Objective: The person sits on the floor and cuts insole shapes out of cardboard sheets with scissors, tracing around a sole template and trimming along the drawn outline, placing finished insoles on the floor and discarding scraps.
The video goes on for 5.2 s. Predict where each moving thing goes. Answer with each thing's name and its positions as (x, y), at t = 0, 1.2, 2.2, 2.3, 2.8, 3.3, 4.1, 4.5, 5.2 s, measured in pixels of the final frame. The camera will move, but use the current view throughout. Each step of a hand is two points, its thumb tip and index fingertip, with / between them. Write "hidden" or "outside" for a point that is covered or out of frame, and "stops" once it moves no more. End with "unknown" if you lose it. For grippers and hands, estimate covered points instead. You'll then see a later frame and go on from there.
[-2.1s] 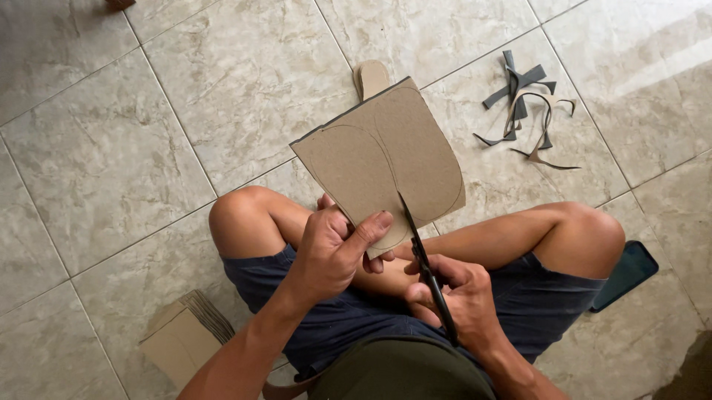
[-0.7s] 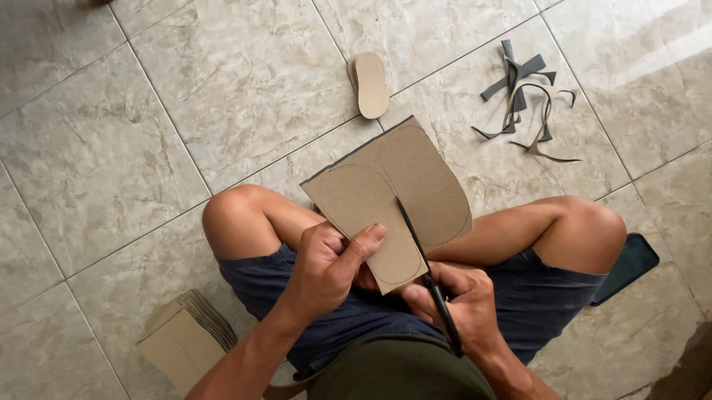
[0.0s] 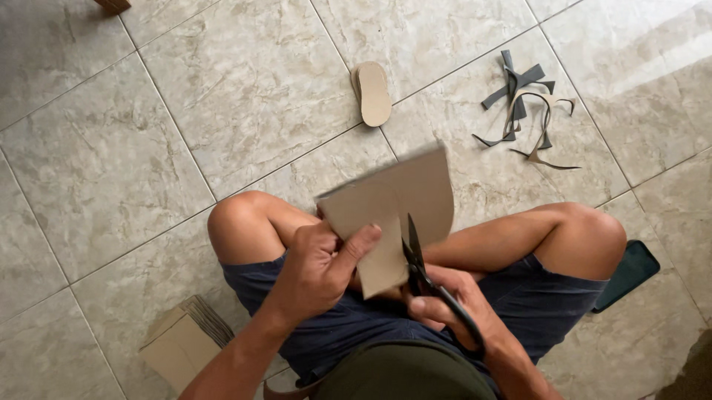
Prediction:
black scissors: (426, 280) (440, 291) (436, 286) (436, 288) (434, 289) (432, 299) (439, 282) (437, 290) (436, 292)
tan cardboard sheet with traced outlines: (392, 213) (408, 235) (410, 261) (408, 261) (395, 274) (382, 286) (362, 262) (355, 265) (352, 261)
left hand: (373, 236)/(376, 240) (376, 219)/(374, 244) (392, 241)/(398, 247) (391, 243)/(396, 250) (392, 254)/(393, 263) (388, 267)/(375, 278) (384, 253)/(338, 212) (383, 263)/(388, 232) (381, 257)/(386, 252)
right hand: (415, 303)/(411, 303) (416, 303)/(415, 283) (421, 299)/(417, 287) (421, 303)/(420, 292) (418, 308)/(419, 296) (416, 319)/(424, 311) (421, 303)/(417, 281) (424, 315)/(418, 299) (430, 320)/(421, 303)

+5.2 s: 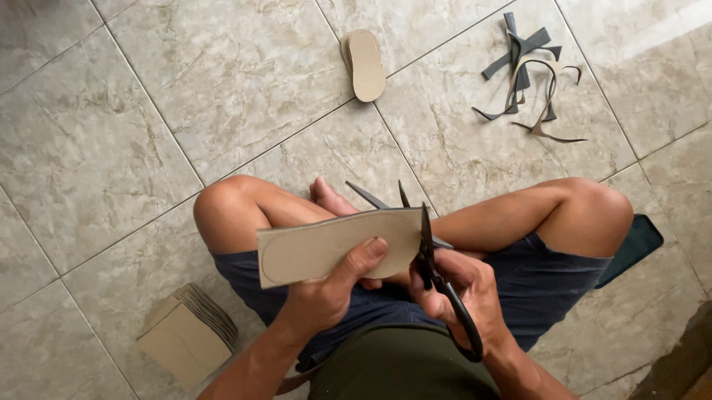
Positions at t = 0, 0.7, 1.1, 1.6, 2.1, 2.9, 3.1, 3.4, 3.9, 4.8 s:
black scissors: (435, 276) (433, 279) (432, 284) (433, 292) (433, 293) (449, 308) (459, 305) (458, 306) (447, 303) (437, 293)
tan cardboard sheet with traced outlines: (347, 247) (336, 215) (341, 215) (352, 221) (371, 233) (418, 225) (383, 202) (412, 191) (415, 205) (402, 203)
tan insole with dark backing: hidden hidden hidden hidden hidden (390, 266) (408, 285) (413, 292) (403, 303) (375, 318)
left hand: (377, 242)/(382, 237) (346, 216)/(346, 217) (349, 221)/(354, 231) (359, 229)/(360, 246) (371, 242)/(379, 250) (386, 251)/(391, 249) (393, 254)/(403, 242) (395, 255)/(406, 242) (392, 260)/(408, 257) (392, 272)/(406, 279)
right hand: (428, 305)/(420, 286) (423, 307)/(412, 286) (426, 320)/(416, 293) (421, 331)/(415, 297) (413, 321)/(421, 299) (421, 312)/(433, 301) (423, 314)/(420, 277) (416, 310)/(421, 290) (414, 302)/(416, 294) (414, 313)/(416, 293)

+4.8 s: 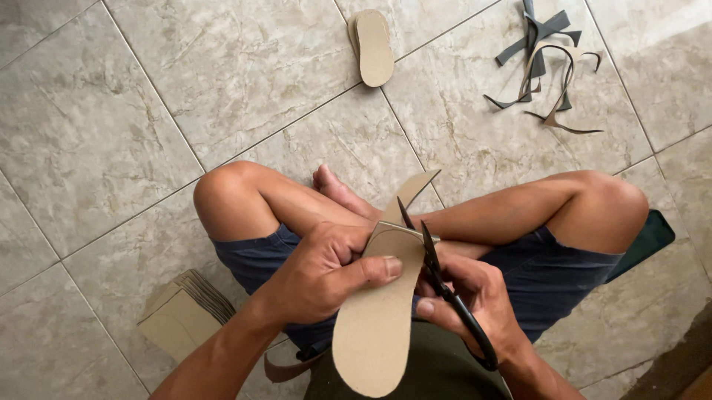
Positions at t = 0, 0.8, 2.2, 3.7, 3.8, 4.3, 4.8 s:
black scissors: (442, 287) (441, 272) (437, 273) (472, 260) (470, 259) (464, 244) (479, 114)
tan cardboard sheet with traced outlines: (408, 194) (392, 175) (398, 184) (365, 180) stops
tan insole with dark backing: (378, 311) (354, 256) (340, 235) (411, 251) (412, 247) (401, 217) (447, 63)
left hand: (396, 265)/(411, 272) (384, 238)/(395, 213) (380, 240)/(377, 249) (388, 225)/(383, 188) (390, 224)/(402, 204) (397, 232)/(404, 213) (390, 227)/(388, 206)
right hand: (417, 306)/(420, 286) (425, 292)/(409, 253) (437, 303)/(408, 266) (431, 276)/(432, 261) (430, 275)/(434, 260) (449, 256)/(433, 253) (459, 107)/(458, 113)

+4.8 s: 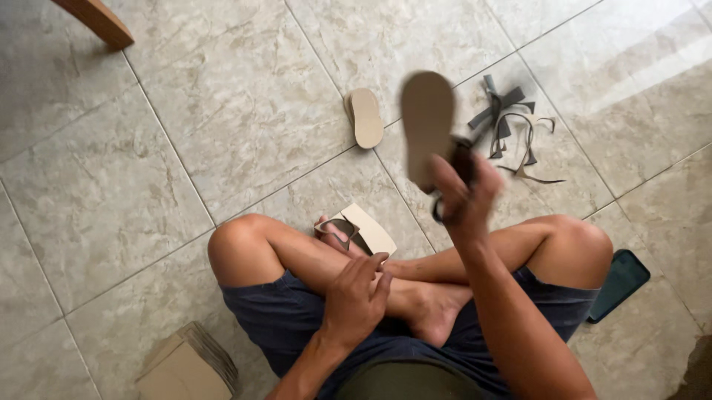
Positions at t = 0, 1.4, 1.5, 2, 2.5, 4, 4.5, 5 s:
black scissors: (459, 169) (465, 298) stops
tan cardboard sheet with traced outlines: (365, 231) (354, 228) (354, 228) (351, 224) (352, 218) (361, 226) (384, 243) (403, 258)
tan insole with dark backing: (428, 128) (368, 112) stops
left hand: (387, 271)/(385, 252) (350, 245)/(339, 229) (348, 244)/(338, 231) (347, 233)/(336, 214) (342, 225)/(336, 220) (347, 219)/(350, 216) (368, 234)/(371, 233) (378, 250)/(383, 248)
right hand: (440, 163)/(441, 168) (571, 307)/(604, 315) (581, 295)/(608, 306) (584, 305)/(594, 304) (579, 299)/(607, 298) (581, 302)/(598, 300) (571, 301)/(593, 301) (571, 298)/(588, 299)

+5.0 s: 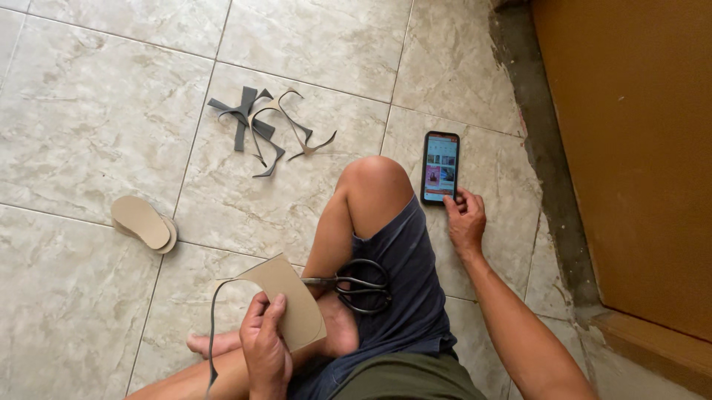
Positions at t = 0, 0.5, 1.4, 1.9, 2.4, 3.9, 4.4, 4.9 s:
black scissors: (350, 286) (350, 286) (346, 304) (325, 333) (332, 331) (323, 336) (312, 349) (309, 322)
tan cardboard sheet with traced outlines: (285, 300) (237, 316) (252, 325) (281, 364) (279, 354) outside outside (237, 360)
left hand: (277, 300)/(282, 292) (239, 318)/(228, 311) (223, 314)/(230, 301) (254, 338)/(266, 318) (248, 333)/(261, 319) (261, 354)/(281, 343) (264, 360)/outside (248, 338)/(259, 323)
right hand: (442, 188)/(453, 177) (413, 232)/(415, 218) (350, 323)/(355, 328) (312, 339)/(286, 312) (306, 319)/(297, 316) (328, 357)/(307, 326) (321, 373)/(320, 350) (318, 349)/(314, 326)

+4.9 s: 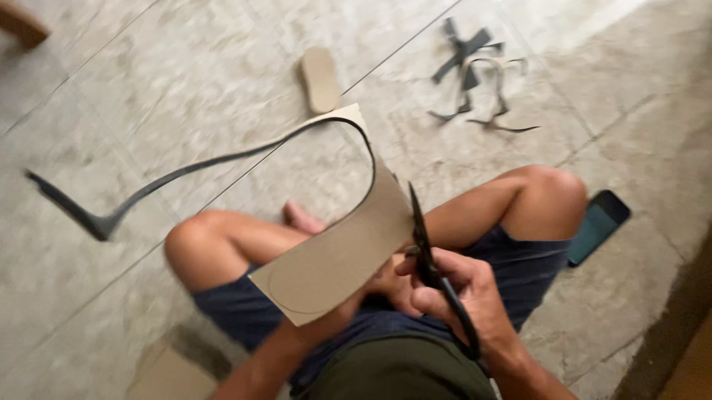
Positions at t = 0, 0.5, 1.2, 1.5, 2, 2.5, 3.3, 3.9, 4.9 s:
black scissors: (432, 270) (406, 278) (591, 279) (586, 269) (587, 265) (605, 274) (612, 264) (592, 271) (589, 271)
tan cardboard sheet with traced outlines: (339, 250) (320, 245) (286, 222) (288, 223) (287, 227) (292, 223) (307, 225) (305, 217) (300, 212)
left hand: (364, 241)/(371, 235) (353, 239)/(320, 205) (308, 221)/(323, 224) (312, 224)/(321, 221) (307, 223)/(322, 215) (313, 220)/(325, 215) (330, 224)/(334, 214) (323, 221)/(336, 219) (313, 213)/(331, 215)
right hand: (414, 295)/(404, 272) (392, 301)/(384, 272) (568, 255)/(583, 272) (566, 243)/(582, 265) (566, 239)/(588, 260) (595, 247)/(583, 258) (577, 244)/(590, 253) (572, 244)/(589, 265) (570, 245)/(588, 267)

